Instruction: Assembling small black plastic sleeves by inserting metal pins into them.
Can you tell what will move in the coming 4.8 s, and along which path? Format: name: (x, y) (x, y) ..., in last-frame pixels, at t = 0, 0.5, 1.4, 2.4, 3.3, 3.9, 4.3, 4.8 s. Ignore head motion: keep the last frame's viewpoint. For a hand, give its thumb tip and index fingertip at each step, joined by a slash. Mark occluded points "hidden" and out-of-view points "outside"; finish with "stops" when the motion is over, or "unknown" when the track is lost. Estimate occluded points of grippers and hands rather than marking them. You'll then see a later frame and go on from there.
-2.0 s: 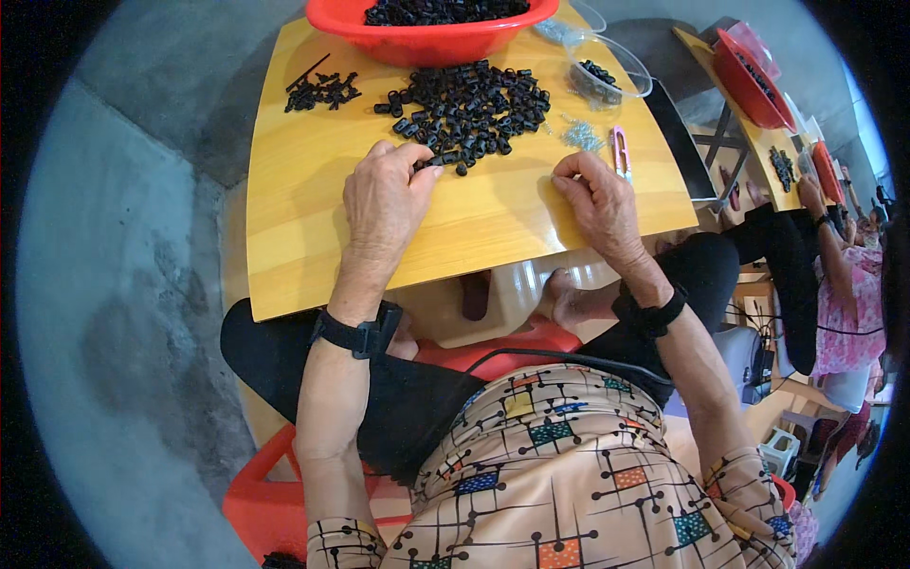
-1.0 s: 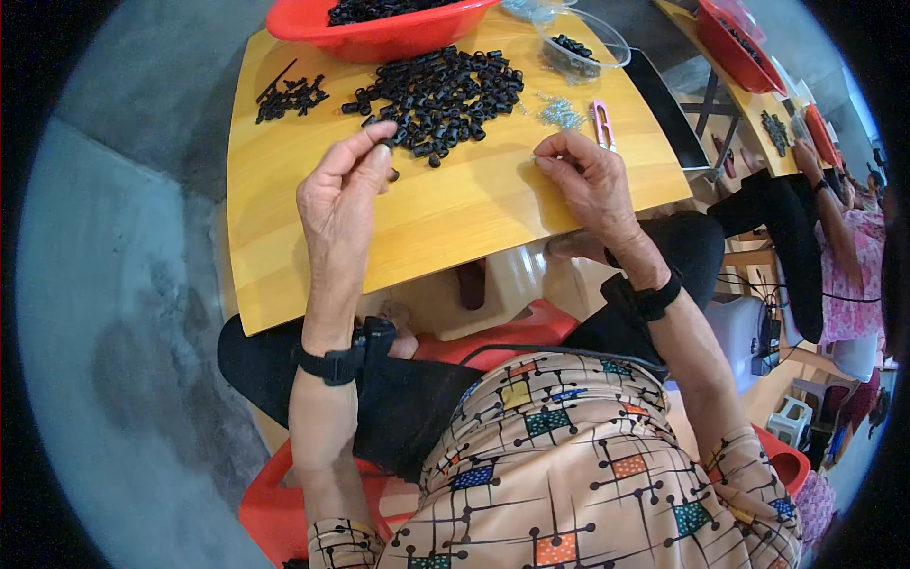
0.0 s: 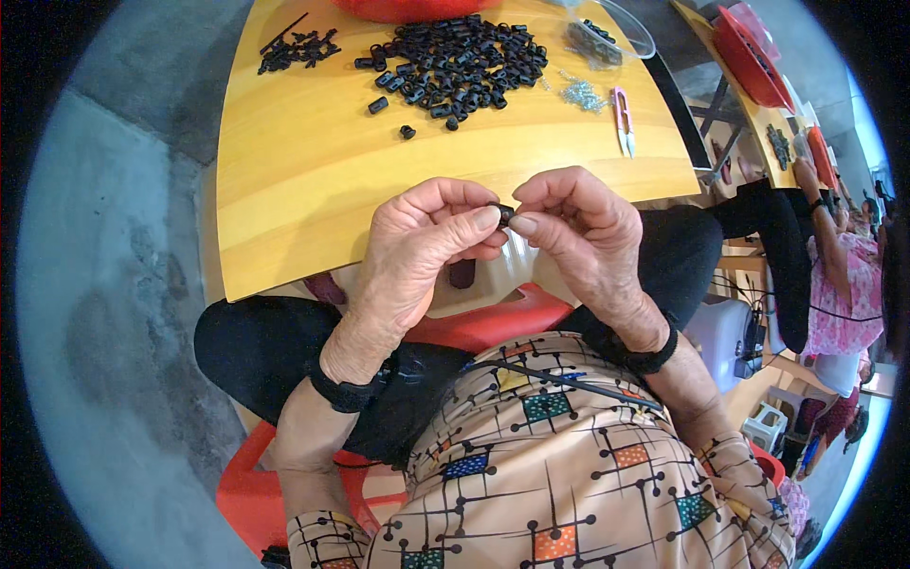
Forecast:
black plastic sleeve: (502, 215) (508, 228) (481, 219) (468, 211) (532, 277) (561, 367) (562, 359) (555, 374)
small black plastic cap: (407, 131) (407, 131) (407, 131) (510, 192) (547, 277) (568, 368) (571, 360) (560, 374)
left hand: (489, 210)/(490, 199) (496, 227)/(499, 215) (477, 229)/(492, 217) (460, 218)/(471, 202) (536, 285)/(536, 269) (568, 376)/(557, 374) (562, 364)/(560, 359) (560, 384)/(550, 378)
right hand: (516, 223)/(523, 199) (525, 239)/(532, 229) (485, 219)/(496, 204) (512, 200)/(513, 188) (555, 286)/(558, 264) (569, 385)/(581, 365) (574, 367)/(586, 356) (560, 385)/(575, 369)

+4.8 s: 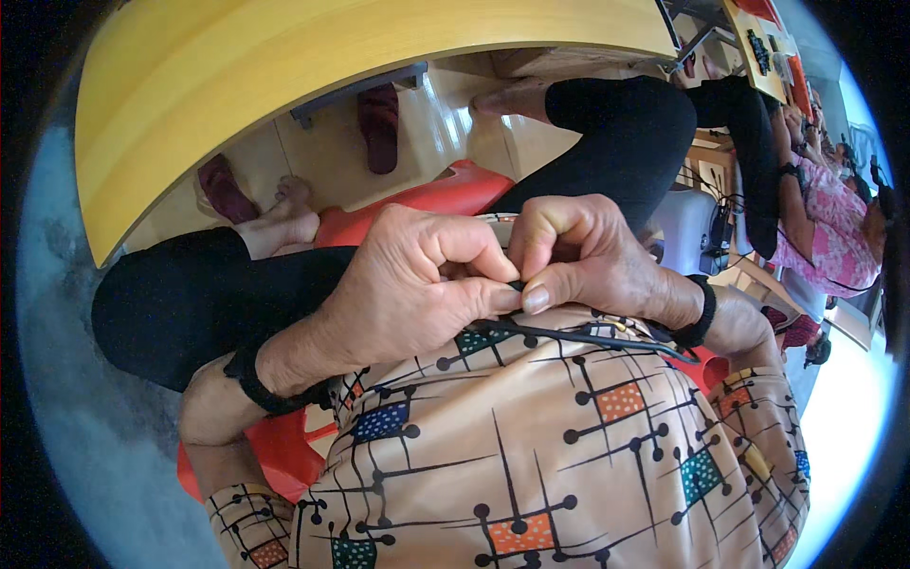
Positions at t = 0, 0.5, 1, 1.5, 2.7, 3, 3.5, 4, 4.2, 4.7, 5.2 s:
black plastic sleeve: (513, 286) (521, 201) (507, 218) (512, 197) hidden hidden hidden hidden hidden hidden hidden
black plastic sleeve: outside outside outside outside outside outside (260, 4) outside outside (407, 40) (419, 49)
small black plastic cap: (520, 286) (539, 202) (523, 225) hidden hidden hidden hidden hidden hidden hidden hidden
left hand: (523, 303)/(507, 292) (515, 203)/(513, 197) (493, 220)/(495, 208) (508, 204)/(505, 201) outside outside (265, 6)/outside outside (334, 3)/outside (401, 61)/(410, 25) (412, 67)/(416, 35)
right hand: (523, 305)/(542, 276) (526, 210)/(506, 195) (546, 209)/(513, 210) (522, 196)/(518, 186) outside outside outside outside outside (458, 19)/(462, 15) (453, 43)/(460, 39)

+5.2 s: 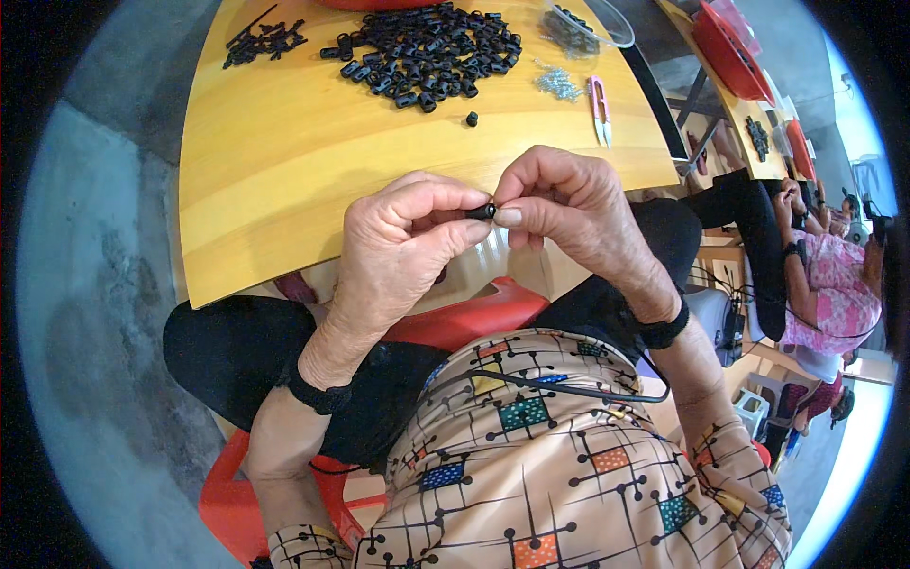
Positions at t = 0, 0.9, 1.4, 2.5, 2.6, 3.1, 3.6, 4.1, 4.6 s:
black plastic sleeve: (481, 212) (492, 235) (498, 244) (480, 230) (476, 219) (469, 211) (502, 244) (513, 261) (519, 271)
small black plastic cap: (472, 119) (472, 119) (472, 119) (472, 119) (472, 119) (493, 162) (514, 209) (535, 260) (532, 273)
left hand: (477, 226)/(479, 204) (490, 249)/(490, 225) (500, 258)/(500, 235) (479, 239)/(483, 219) (473, 228)/(478, 209) (462, 221)/(465, 197) (499, 257)/(502, 231) (506, 270)/(511, 246) (523, 286)/(526, 259)
right hand: (502, 213)/(505, 208) (511, 244)/(513, 225) (513, 251)/(522, 236) (504, 155)/(506, 140) (499, 123)/(500, 108) (517, 122)/(515, 129) (536, 250)/(530, 244) (542, 256)/(546, 245) (541, 275)/(545, 260)

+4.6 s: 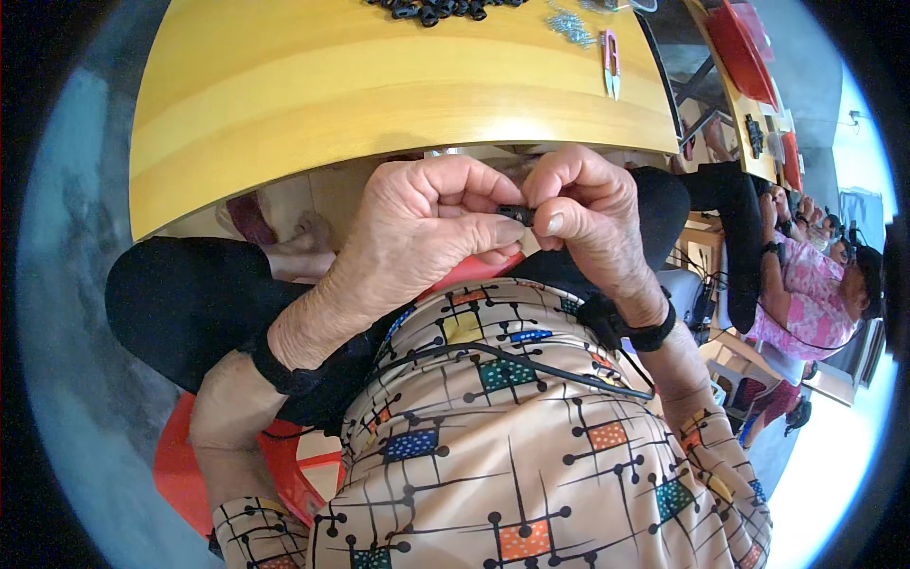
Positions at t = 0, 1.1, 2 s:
black plastic sleeve: (510, 213) (524, 268) (535, 342)
small black plastic cap: (528, 216) (546, 275) hidden
left hand: (514, 231)/(519, 201) (528, 282)/(534, 254) (536, 358)/(531, 344)
right hand: (538, 219)/(540, 205) (554, 284)/(554, 266) (543, 353)/(530, 311)

